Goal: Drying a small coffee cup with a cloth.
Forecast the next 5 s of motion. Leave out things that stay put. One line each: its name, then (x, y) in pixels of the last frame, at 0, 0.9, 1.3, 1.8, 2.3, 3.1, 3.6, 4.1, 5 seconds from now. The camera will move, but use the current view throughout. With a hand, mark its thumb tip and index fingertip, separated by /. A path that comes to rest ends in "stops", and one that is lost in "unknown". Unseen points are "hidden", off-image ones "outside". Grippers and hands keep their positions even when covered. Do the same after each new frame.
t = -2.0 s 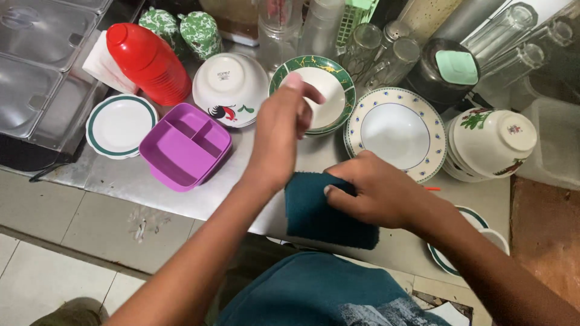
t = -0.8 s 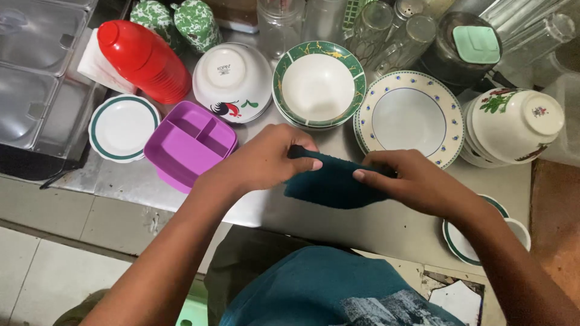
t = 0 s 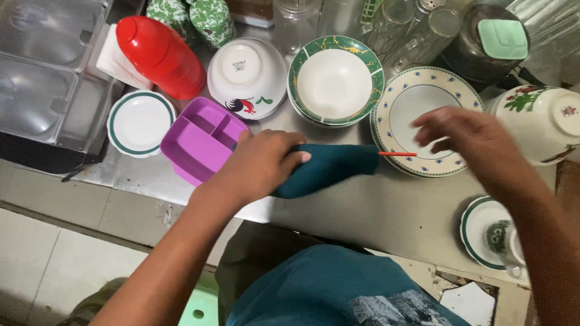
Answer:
dark teal cloth: (326, 167) (378, 191) (355, 191) (344, 184) (353, 201) (342, 206) (340, 209) (347, 174) (364, 178)
red chopstick: (395, 154) (280, 144) (257, 163) (263, 150) (299, 163) (464, 206) (462, 191) hidden hidden
left hand: (306, 159)/(300, 149) (374, 176)/(380, 159) (354, 170)/(340, 169) (338, 169)/(332, 164) (290, 98)/(300, 118) (300, 75)/(340, 105) (280, 61)/(314, 84) (321, 53)/(339, 74) (355, 165)/(353, 154)
right hand: (435, 120)/(415, 129) (389, 115)/(362, 139) (370, 174)/(370, 167) (361, 181)/(354, 168) (364, 183)/(368, 186) (354, 191)/(358, 188) (347, 190)/(356, 190) (356, 151)/(358, 157) (366, 160)/(364, 170)

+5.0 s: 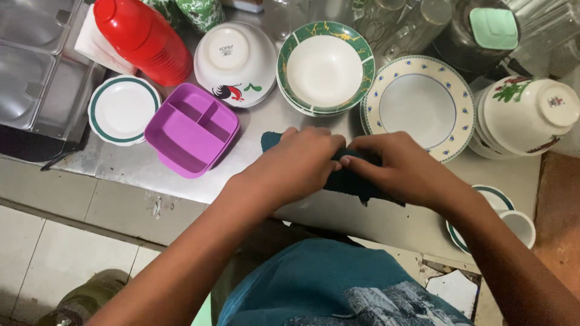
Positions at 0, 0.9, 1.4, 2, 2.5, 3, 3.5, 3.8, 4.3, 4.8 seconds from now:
dark teal cloth: (346, 179) (319, 166) (337, 187) (348, 168) (341, 143) (334, 178) (350, 197) (352, 195) (350, 205) (375, 220)
red chopstick: hidden (393, 154) (217, 152) (232, 118) (229, 117) (252, 116) (307, 148) (316, 156) hidden hidden
left hand: (337, 166)/(334, 155) (301, 155)/(308, 142) (318, 176)/(330, 168) (340, 150)/(340, 141) (313, 133)/(305, 122) (326, 116)/(329, 105) (276, 14)/(318, 50) (276, 40)/(316, 70) (267, 50)/(298, 78) (375, 176)/(360, 163)
right hand: (348, 162)/(346, 171) (483, 78)/(425, 91) (492, 80)/(421, 95) (359, 141)/(350, 137) (364, 132)/(360, 130) (349, 158)/(350, 154) (368, 185)/(366, 184) (369, 180)/(367, 175) (365, 190)/(355, 181) (367, 183)/(361, 175)

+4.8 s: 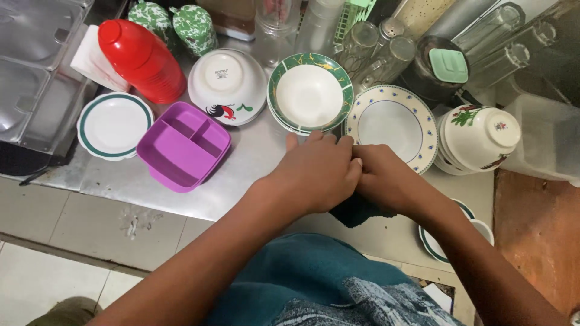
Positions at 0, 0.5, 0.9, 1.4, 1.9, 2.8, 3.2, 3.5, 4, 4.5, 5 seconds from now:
dark teal cloth: (355, 210) (331, 191) (327, 184) (317, 175) (336, 189) (316, 183) (319, 192) (323, 188) (333, 191) (341, 200) (315, 209)
red chopstick: hidden hidden hidden (399, 177) (235, 142) (200, 126) (215, 141) (223, 138) (240, 134) (306, 150) (286, 171)
left hand: (354, 167)/(341, 159) (311, 166)/(302, 166) (309, 181)/(308, 171) (307, 165)/(303, 157) (328, 177)/(325, 171) (307, 165)/(304, 159) (316, 176)/(310, 170) (307, 170)/(304, 162) (318, 168)/(312, 159) (309, 136)/(300, 138) (310, 78)/(339, 126)
right hand: (348, 176)/(342, 171) (335, 178)/(345, 184) (325, 181)/(330, 177) (421, 127)/(389, 141) (431, 103)/(384, 116) (338, 175)/(333, 163) (333, 183)/(329, 170) (343, 184)/(337, 172) (355, 173)/(352, 176) (344, 178)/(342, 178) (321, 193)/(331, 193)

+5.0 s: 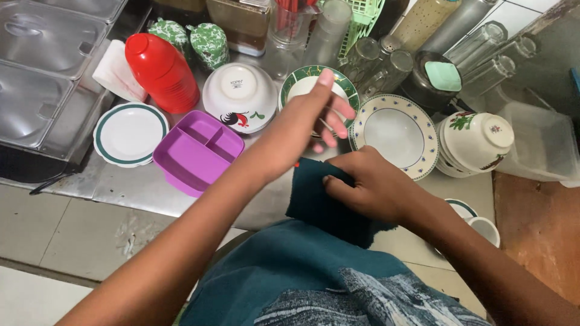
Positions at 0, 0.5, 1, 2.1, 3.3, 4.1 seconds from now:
dark teal cloth: (324, 201) (337, 195) (337, 169) (323, 170) (324, 186) (339, 200)
red chopstick: (296, 165) hidden hidden (222, 128) (225, 135) (243, 138)
left hand: (323, 74)/(347, 122) (334, 164)/(331, 159) (305, 156)/(310, 144) (316, 156)/(316, 145) (324, 169)/(322, 162) (325, 159)/(311, 155)
right hand: (331, 185)/(339, 186) (339, 175)/(341, 177) (335, 159)/(348, 170) (442, 105)/(395, 117) (337, 175)/(337, 167) (339, 173)/(346, 173)

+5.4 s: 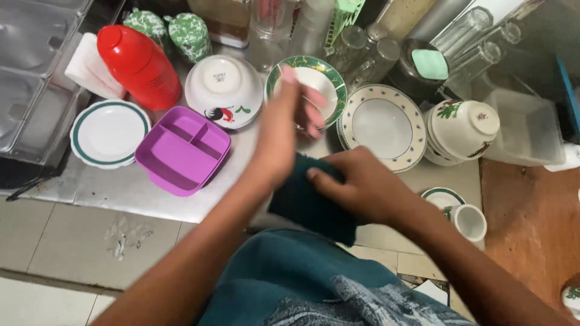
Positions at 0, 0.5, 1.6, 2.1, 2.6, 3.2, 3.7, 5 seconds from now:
dark teal cloth: (313, 201) (312, 214) (330, 173) (324, 178) (338, 161) (334, 162) (347, 167) (337, 180)
red chopstick: hidden (426, 204) hidden hidden (421, 161) (224, 115) (229, 117) (220, 146)
left hand: (273, 72)/(313, 106) (302, 86)/(329, 120) (320, 159)/(320, 153) (319, 167)/(308, 154) (331, 150)/(317, 133) (329, 149)/(316, 138) (354, 158)/(340, 150) (325, 169)/(322, 162)
right hand: (317, 177)/(334, 186) (312, 190)/(329, 193) (333, 165)/(333, 160) (344, 167)/(334, 157) (449, 84)/(397, 102) (458, 79)/(403, 96) (473, 76)/(419, 97) (350, 161)/(349, 155)

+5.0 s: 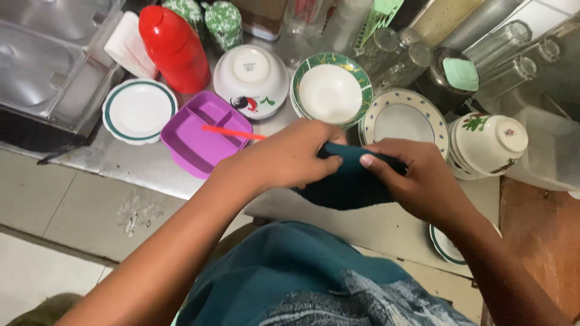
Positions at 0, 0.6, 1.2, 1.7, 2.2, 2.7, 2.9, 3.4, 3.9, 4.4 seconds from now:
dark teal cloth: (349, 179) (344, 187) (343, 199) (372, 194) (336, 200) (345, 191) (332, 201) (356, 171) (409, 174) (391, 175)
red chopstick: (236, 133) (251, 127) (263, 130) (319, 137) (380, 162) (462, 197) (445, 194) hidden hidden hidden
left hand: (338, 166)/(336, 159) (333, 167)/(336, 156) (336, 167)/(333, 160) (300, 67)/(299, 109) (357, 90)/(369, 133) (275, 40)/(306, 57) (297, 52)/(326, 70) (359, 143)/(354, 142) (393, 152)/(407, 142) (386, 159)/(376, 150)
right hand: (365, 162)/(363, 156) (353, 175)/(349, 165) (349, 173)/(345, 170) (384, 174)/(380, 176) (355, 175)/(353, 174) (365, 176)/(360, 174) (350, 175)/(350, 175) (374, 155)/(373, 156) (409, 165)/(414, 168) (425, 166)/(423, 178)

